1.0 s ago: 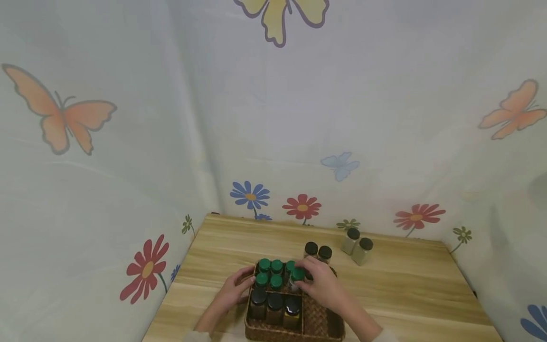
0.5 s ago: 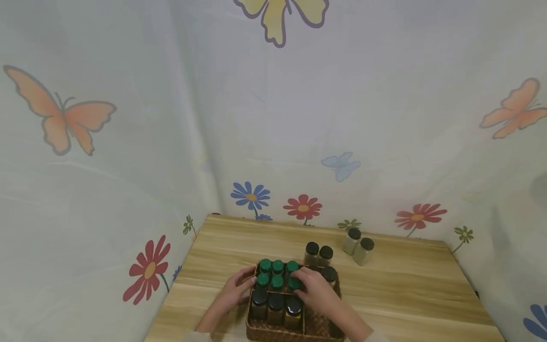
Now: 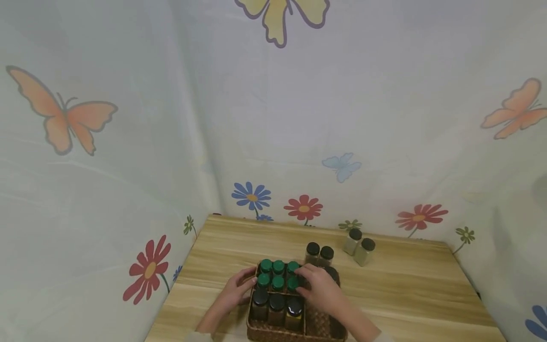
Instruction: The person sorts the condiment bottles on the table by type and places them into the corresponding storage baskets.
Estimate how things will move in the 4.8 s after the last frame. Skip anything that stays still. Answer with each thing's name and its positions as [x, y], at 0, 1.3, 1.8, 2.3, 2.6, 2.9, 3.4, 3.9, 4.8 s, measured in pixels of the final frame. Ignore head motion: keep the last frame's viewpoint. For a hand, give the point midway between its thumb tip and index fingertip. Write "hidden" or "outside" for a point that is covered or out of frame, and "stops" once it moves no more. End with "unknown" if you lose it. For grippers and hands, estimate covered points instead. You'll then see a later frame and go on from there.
black-lidded jar of pale spice: [364, 252] [365, 252] [365, 252] [365, 253] [367, 254] [361, 258] [331, 284] [317, 298] [313, 299]
right hand: [289, 278] [357, 242] [360, 243] [358, 246] [358, 247] [353, 251] [325, 273] [310, 288] [307, 289]

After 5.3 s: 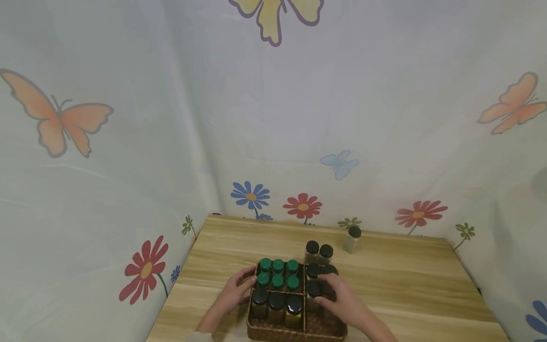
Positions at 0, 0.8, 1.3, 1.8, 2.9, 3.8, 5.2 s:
black-lidded jar of pale spice: [352, 238] [352, 238] [352, 239] [351, 244] [351, 255] [352, 259] [333, 295]
right hand: [308, 284] [343, 234] [343, 230] [342, 235] [343, 247] [344, 255] [325, 286]

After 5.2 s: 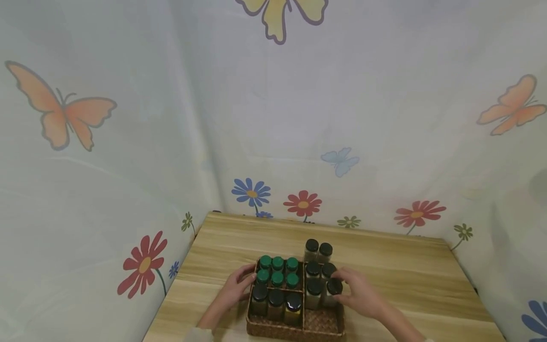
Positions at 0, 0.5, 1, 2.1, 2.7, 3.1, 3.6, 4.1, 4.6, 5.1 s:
black-lidded jar of brown spice: [325, 254] [325, 254] [325, 254] [325, 254] [325, 253] [332, 248] [340, 249] [328, 288] [321, 310] [315, 313]
right hand: [324, 284] [324, 284] [323, 284] [321, 246] [317, 249] [325, 241] [334, 240] [322, 277] [314, 300] [305, 306]

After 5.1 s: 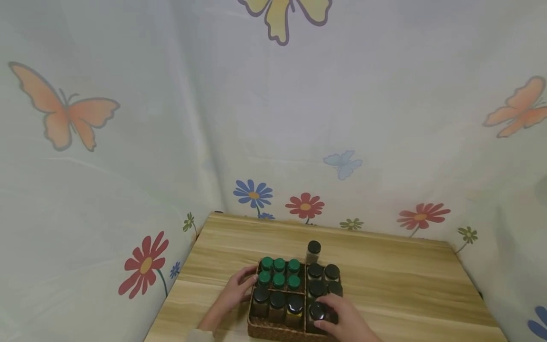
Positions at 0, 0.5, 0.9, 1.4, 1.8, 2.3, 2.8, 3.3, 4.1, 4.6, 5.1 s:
black-lidded jar of brown spice: [313, 252] [313, 252] [313, 252] [313, 252] [313, 252] [313, 252] [313, 252] [314, 252] [342, 240] [347, 276] [343, 306]
right hand: [307, 309] [305, 309] [307, 309] [310, 280] [316, 250] [310, 244] [307, 247] [306, 247] [334, 236] [342, 269] [337, 297]

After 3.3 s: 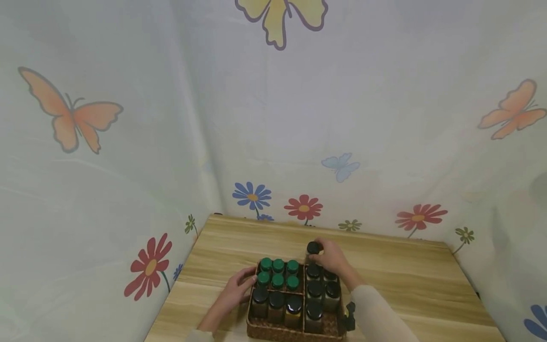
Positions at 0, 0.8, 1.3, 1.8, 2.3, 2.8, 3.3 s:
black-lidded jar of brown spice: [313, 253] [339, 241] [344, 276] [341, 306] [336, 316] stops
right hand: [305, 248] [332, 237] [339, 269] [334, 297] [328, 306] [324, 309] [323, 307]

